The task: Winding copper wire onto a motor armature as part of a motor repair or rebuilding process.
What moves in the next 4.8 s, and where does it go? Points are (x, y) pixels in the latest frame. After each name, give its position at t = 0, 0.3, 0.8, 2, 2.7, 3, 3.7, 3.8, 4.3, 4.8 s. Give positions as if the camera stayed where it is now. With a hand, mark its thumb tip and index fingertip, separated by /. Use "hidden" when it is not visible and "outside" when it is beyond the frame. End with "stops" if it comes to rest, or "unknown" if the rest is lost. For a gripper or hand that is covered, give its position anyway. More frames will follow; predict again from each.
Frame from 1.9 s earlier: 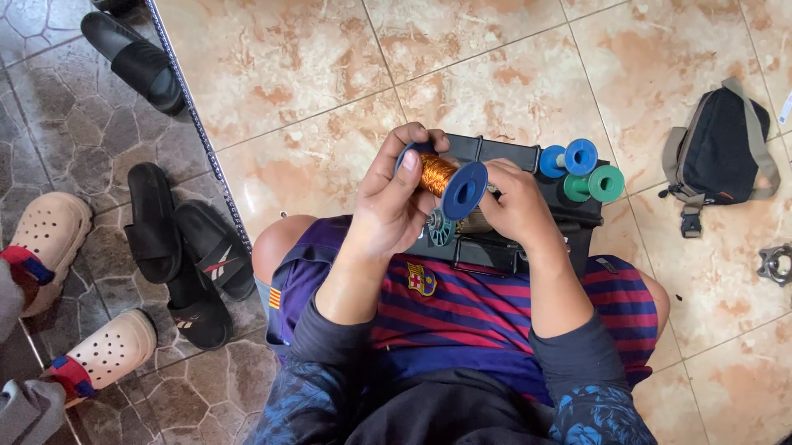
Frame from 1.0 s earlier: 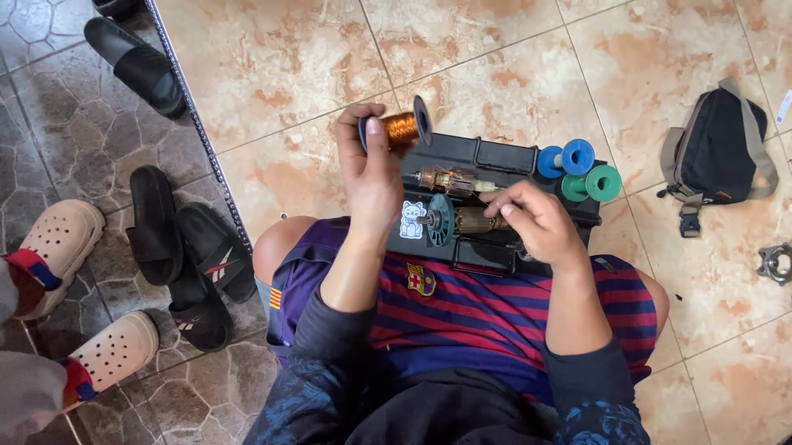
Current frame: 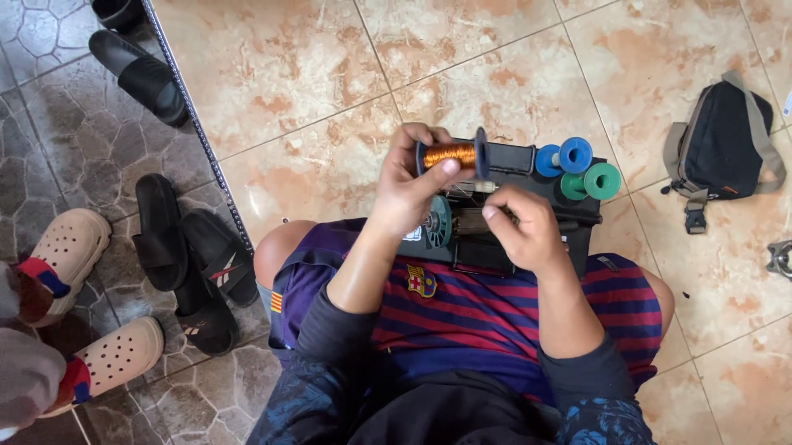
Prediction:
blue spool of copper wire: (449, 156) (459, 190) (457, 175) (425, 145) (419, 137) (427, 142) (443, 150) (440, 149) (439, 147) (434, 140)
small motor armature with pale shaft sleeve: (463, 188) hidden hidden (455, 184) (443, 181) stops
left hand: (453, 166)/(433, 143) (467, 202)/(470, 161) (449, 178)/(454, 153) (405, 142)/(402, 130) (400, 132)/(396, 125) (412, 137)/(405, 129) (431, 144)/(421, 135) (428, 143)/(420, 136) (427, 143)/(418, 134) (426, 135)/(412, 127)
right hand: (486, 205)/(484, 216) (488, 203)/(485, 208) (472, 167)/(462, 169) (474, 173)/(471, 174) (460, 181)/(460, 185) (446, 180)/(452, 179) (451, 168)/(450, 170) (450, 171)/(451, 170) (446, 175)/(449, 172) (466, 209)/(463, 208)

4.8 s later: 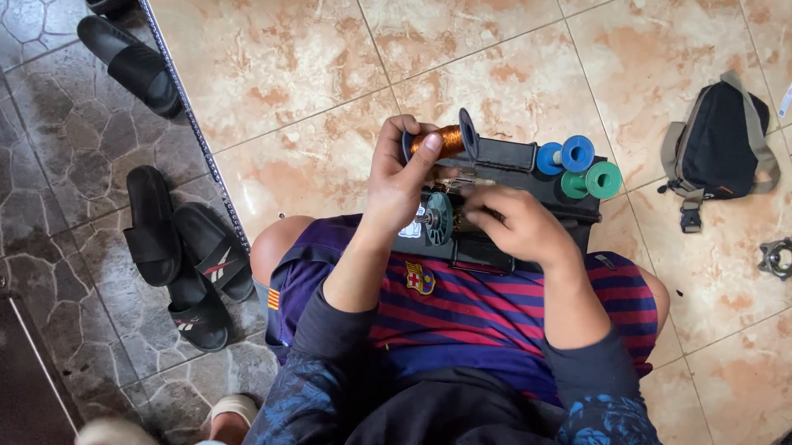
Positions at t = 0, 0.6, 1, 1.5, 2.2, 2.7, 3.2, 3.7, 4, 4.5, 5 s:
blue spool of copper wire: (441, 141) (467, 228) (486, 179) (461, 206) (435, 172) (432, 179) (427, 181) (418, 177) (421, 183) (417, 183) (410, 188)
small motor armature with pale shaft sleeve: (448, 182) (477, 179) (476, 180) (475, 182) (463, 178) (455, 176) (470, 186) (462, 182) (462, 187) (446, 186) (433, 181)
left hand: (432, 136)/(418, 128) (471, 233)/(476, 211) (493, 191)/(481, 169) (462, 202)/(460, 179) (441, 185)/(438, 170) (449, 194)/(435, 181) (447, 193)/(430, 183) (437, 189)/(420, 177) (441, 193)/(426, 181) (435, 191)/(421, 181) (420, 193)/(407, 184)
right hand: (470, 210)/(467, 210) (541, 199)/(532, 201) (493, 215)/(494, 219) (484, 188)/(483, 195) (459, 190)/(452, 187) (467, 179)/(462, 179) (466, 381)/(471, 390) (491, 436)/outside (532, 394)/(518, 400) (450, 191)/(448, 182) (444, 177)/(441, 180)

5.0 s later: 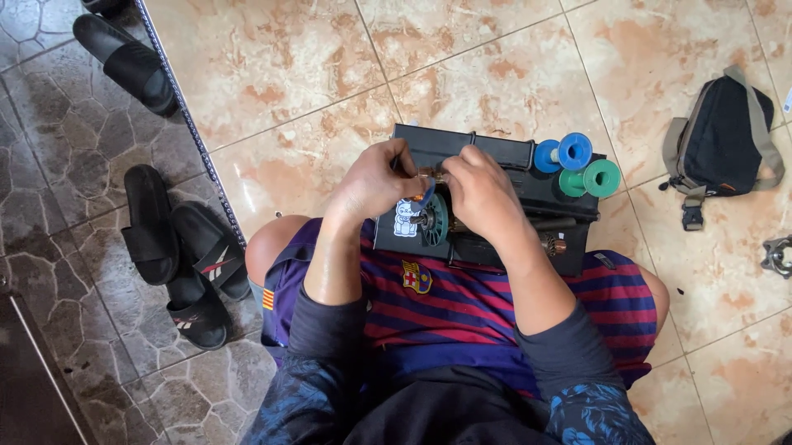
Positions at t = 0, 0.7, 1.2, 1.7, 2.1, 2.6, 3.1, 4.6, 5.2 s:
blue spool of copper wire: (413, 182) (429, 174) (436, 165) (426, 156) (431, 152) (444, 139) (470, 214) (456, 172) (435, 152)
small motor armature with pale shaft sleeve: (437, 174) (456, 177) (471, 178) (447, 184) (444, 184) (460, 180) (479, 177) hidden (447, 184)
left hand: (423, 186)/(411, 177) (452, 181)/(437, 171) (453, 154)/(439, 154) (430, 141)/(421, 145) (430, 132)/(426, 143) (449, 151)/(434, 129) (467, 219)/(479, 186) (451, 155)/(449, 160) (451, 145)/(426, 143)
right hand: (448, 170)/(445, 174) (459, 191)/(457, 194) (483, 183)/(480, 185) (463, 180)/(462, 177) (454, 172)/(449, 168) (477, 204)/(471, 201) (498, 197)/(489, 200) (466, 182)/(460, 181) (459, 186)/(454, 179)

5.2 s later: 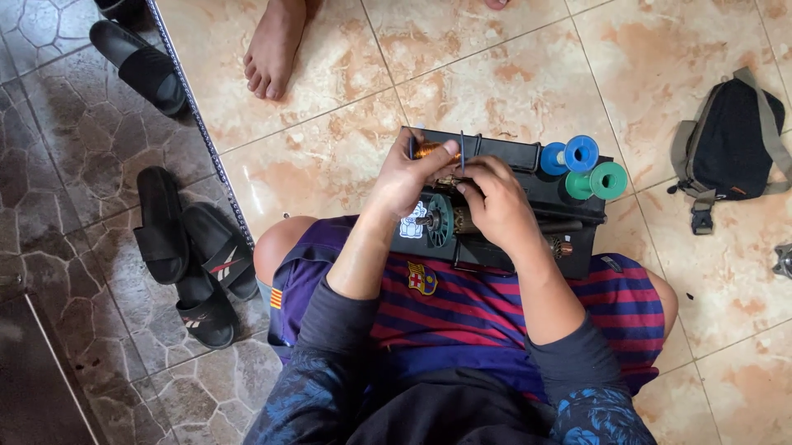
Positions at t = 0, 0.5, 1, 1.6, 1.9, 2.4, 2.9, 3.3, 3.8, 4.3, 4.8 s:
blue spool of copper wire: (436, 150) (439, 157) (444, 160) (424, 150) (421, 149) (422, 150) (415, 134) (452, 195) (472, 166) (463, 194) (452, 180)
small motor armature with pale shaft sleeve: (448, 180) (452, 178) hidden hidden hidden hidden (453, 174) (476, 173) (477, 176) (478, 179) (479, 186)
left hand: (450, 142)/(427, 141) (454, 150)/(430, 145) (456, 156)/(433, 149) (430, 146)/(411, 140) (425, 144)/(407, 138) (426, 146)/(408, 139) (432, 134)/(397, 128) (459, 213)/(459, 186) (482, 173)/(464, 156) (469, 203)/(465, 184) (465, 187)/(441, 166)
right hand: (460, 183)/(454, 176) (462, 192)/(461, 194) (476, 181)/(478, 183) (467, 154)/(460, 160) (460, 158)/(460, 169) (452, 157)/(445, 164) (485, 205)/(482, 202) (509, 183)/(503, 186) (487, 190)/(483, 193) (492, 189)/(483, 198) (477, 192)/(477, 184)

